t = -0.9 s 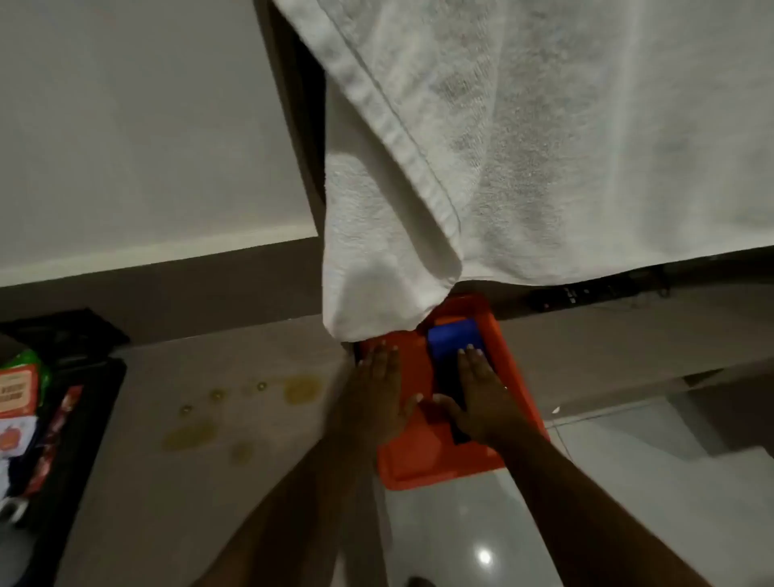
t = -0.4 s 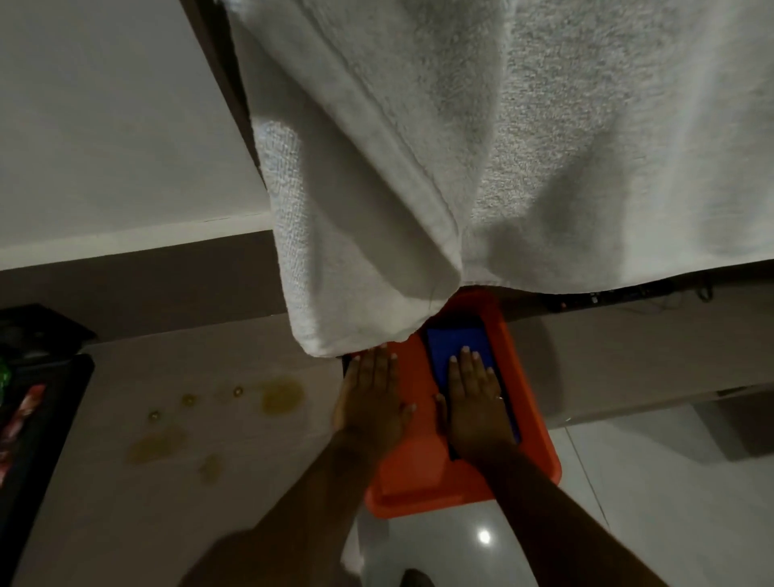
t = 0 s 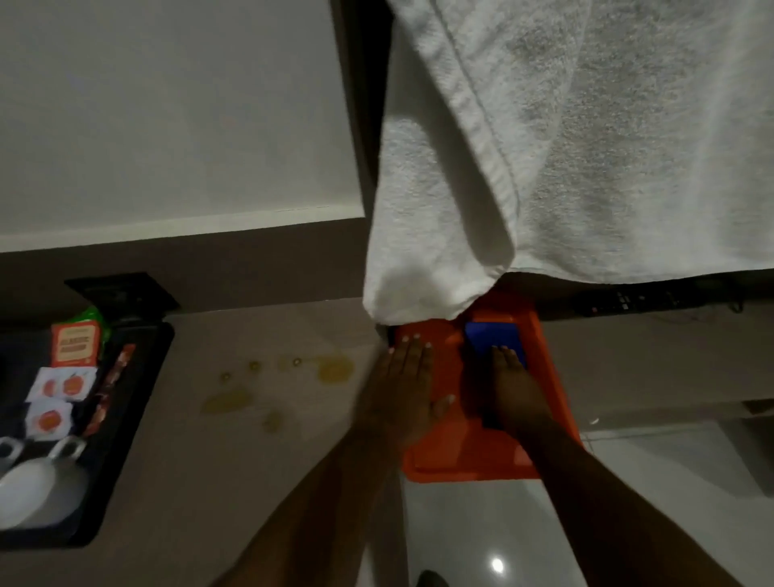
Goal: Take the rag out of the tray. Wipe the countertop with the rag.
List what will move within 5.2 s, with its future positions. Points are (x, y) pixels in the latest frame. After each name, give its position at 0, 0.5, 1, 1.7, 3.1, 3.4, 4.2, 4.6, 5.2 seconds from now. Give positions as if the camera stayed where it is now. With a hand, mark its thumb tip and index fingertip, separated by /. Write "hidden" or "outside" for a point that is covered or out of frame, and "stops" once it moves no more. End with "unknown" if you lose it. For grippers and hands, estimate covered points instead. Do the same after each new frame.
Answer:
blue rag: (497, 361) (322, 463) (286, 522) (296, 493) (327, 364) (253, 434) (275, 406) (217, 398) (279, 367)
left hand: (449, 391)/(425, 338) (195, 548)/(181, 521) (129, 576)/(24, 571) (132, 552)/(31, 569) (135, 542)/(30, 568) (132, 544)/(22, 562) (118, 553)/(18, 559) (113, 541)/(11, 554) (89, 561)/outside
right hand: (489, 394)/(500, 347) (335, 457)/(349, 423) (262, 512)/(292, 453) (269, 503)/(303, 434) (306, 368)/(322, 331) (233, 445)/(235, 396) (265, 417)/(256, 372) (191, 410)/(202, 362) (251, 371)/(281, 333)

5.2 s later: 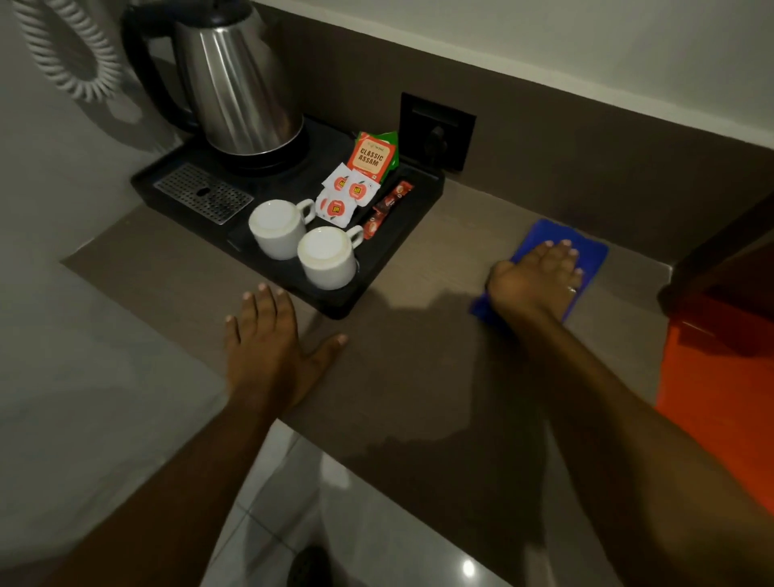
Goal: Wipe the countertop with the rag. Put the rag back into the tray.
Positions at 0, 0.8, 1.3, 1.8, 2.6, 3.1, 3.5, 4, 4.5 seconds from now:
blue rag: (543, 276) (447, 363) (563, 415) (533, 468) (573, 347) (454, 266) (513, 265) (478, 372) (563, 368)
left hand: (343, 333)/(277, 287) (339, 331)/(279, 289) (341, 334)/(280, 290) (340, 339)/(276, 298) (354, 345)/(278, 313) (355, 339)/(278, 305) (355, 341)/(279, 304) (356, 347)/(282, 313) (493, 405)/(448, 331)
right hand: (510, 264)/(551, 246) (408, 352)/(448, 315) (529, 401)/(574, 367) (507, 467)/(517, 403) (548, 344)/(560, 299) (423, 259)/(457, 231) (486, 261)/(507, 227) (448, 371)/(467, 328) (588, 362)/(598, 314)

